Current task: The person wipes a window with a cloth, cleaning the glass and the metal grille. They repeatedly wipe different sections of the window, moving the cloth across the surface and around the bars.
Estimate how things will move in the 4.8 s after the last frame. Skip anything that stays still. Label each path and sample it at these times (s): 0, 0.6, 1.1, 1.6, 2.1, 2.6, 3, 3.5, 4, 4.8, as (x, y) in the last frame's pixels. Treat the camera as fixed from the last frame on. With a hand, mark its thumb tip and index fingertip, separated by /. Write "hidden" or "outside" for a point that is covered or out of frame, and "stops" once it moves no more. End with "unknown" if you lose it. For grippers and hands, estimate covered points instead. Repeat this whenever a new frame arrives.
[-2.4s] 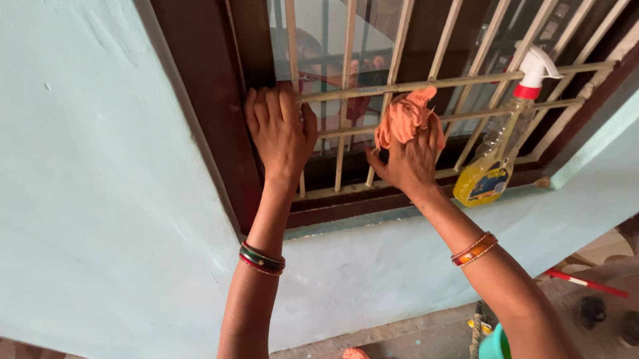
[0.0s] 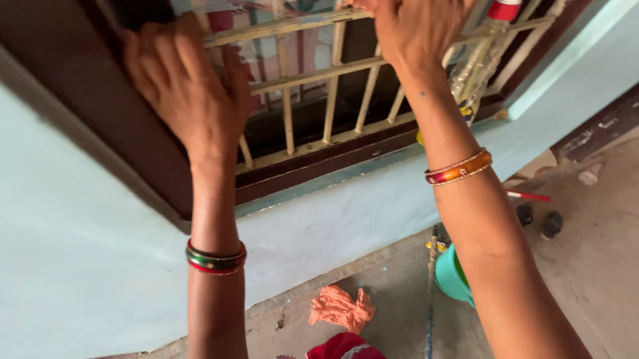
orange cloth: hidden hidden (380, 44) (392, 52) (375, 47) (370, 47) (386, 49) (409, 54) (375, 54) (396, 32)
left hand: (219, 63)/(190, 26) (206, 77)/(168, 22) (223, 71)/(185, 21) (219, 78)/(176, 22) (217, 72)/(185, 25) (222, 77)/(191, 26) (229, 81)/(189, 25) (230, 74)/(184, 24) (239, 71)/(195, 23) (228, 70)/(186, 18)

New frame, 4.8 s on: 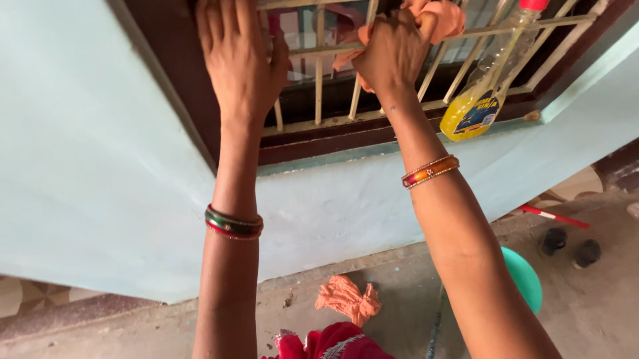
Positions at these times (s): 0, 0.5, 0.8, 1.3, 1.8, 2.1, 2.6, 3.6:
orange cloth: (419, 22) (406, 36) (388, 53) (339, 54) (340, 64) (341, 59) (345, 49) (334, 76)
right hand: (369, 44)/(373, 41) (371, 64)/(379, 33) (367, 79)/(364, 64) (323, 67)/(332, 41) (334, 46)/(338, 60) (324, 57)/(334, 63) (334, 63)/(335, 46) (257, 63)/(278, 52)

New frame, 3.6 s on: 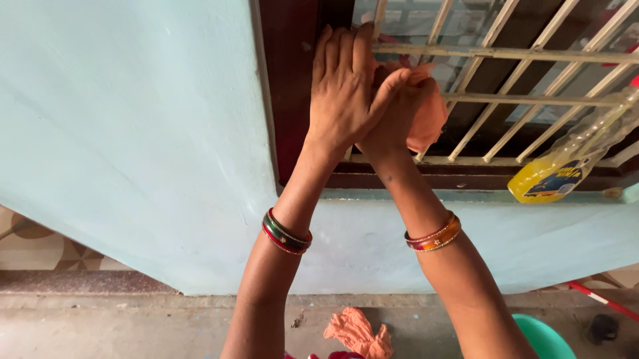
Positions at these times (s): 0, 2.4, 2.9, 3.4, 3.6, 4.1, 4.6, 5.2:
orange cloth: (423, 112) (343, 159) (416, 162) (462, 251) (487, 222) (562, 66) (547, 67) (586, 59)
right hand: (350, 85)/(373, 78) (323, 179)/(322, 168) (406, 181)/(418, 166) (463, 240)/(492, 229) (475, 220)/(512, 205) (545, 55)/(580, 26) (540, 57)/(554, 29) (532, 79)/(571, 42)

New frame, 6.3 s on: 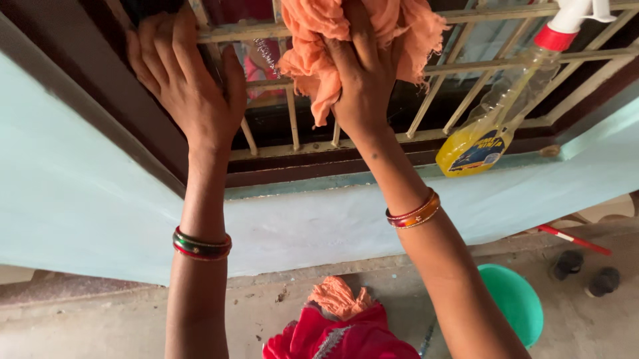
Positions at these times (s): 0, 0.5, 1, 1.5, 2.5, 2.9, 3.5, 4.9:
orange cloth: (354, 40) (346, 71) (371, 191) (358, 275) (552, 201) outside (587, 22) outside
left hand: (220, 53)/(186, 7) (225, 49)/(193, 8) (272, 121)/(240, 98) (353, 277)/(356, 263) (487, 154)/(480, 122) (458, 96)/(466, 70) (480, 22)/outside (515, 14)/outside
right hand: (321, 51)/(326, 18) (337, 117)/(336, 84) (362, 206)/(361, 187) (369, 275)/(358, 259) (576, 191)/(558, 173) (629, 27)/outside (602, 7)/(605, 5) outside

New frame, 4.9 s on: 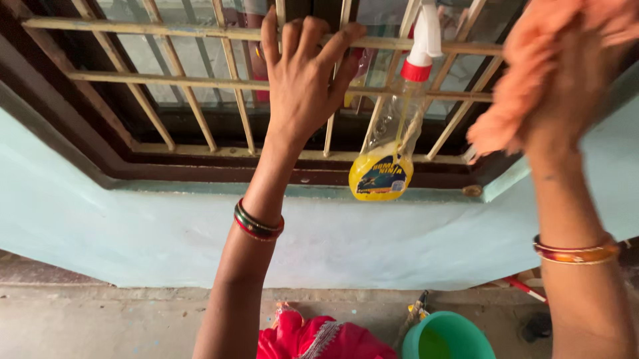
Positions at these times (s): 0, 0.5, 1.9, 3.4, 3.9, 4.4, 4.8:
orange cloth: (539, 65) (516, 70) (494, 105) (439, 154) (446, 206) (480, 108) (460, 138)
left hand: (355, 54)/(358, 25) (353, 49)/(354, 34) (363, 72)/(360, 34) (355, 73)/(351, 38) (359, 70)/(354, 38) (349, 76)/(354, 29) (345, 94)/(339, 54)
right hand: (509, 60)/(538, 34) (505, 71)/(516, 55) (456, 123)/(498, 87) (419, 166)/(427, 150) (448, 205)/(447, 186) (475, 103)/(489, 80) (426, 129)/(452, 108)

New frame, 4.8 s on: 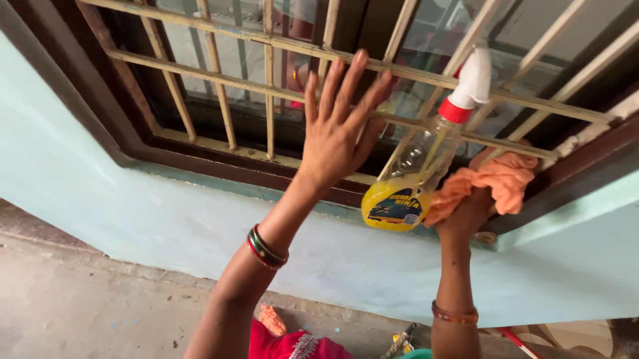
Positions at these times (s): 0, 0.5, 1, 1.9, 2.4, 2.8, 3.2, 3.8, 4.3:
orange cloth: (489, 184) (374, 257) (281, 254) (314, 131) (306, 133) (296, 176) (279, 121) (272, 122) (266, 133)
left hand: (380, 116)/(384, 76) (347, 289)/(337, 242) (273, 268)/(278, 242) (316, 167)/(304, 135) (317, 169)/(302, 139) (297, 218)/(289, 184) (283, 185)/(259, 140) (277, 161)/(267, 135) (259, 167)/(260, 151)
right hand: (455, 167)/(487, 152) (369, 252)/(410, 233) (278, 237)/(312, 204) (290, 164)/(307, 132) (290, 167)/(304, 140) (292, 204)/(297, 186) (263, 168)/(270, 143) (257, 145)/(265, 126) (259, 161)/(262, 143)

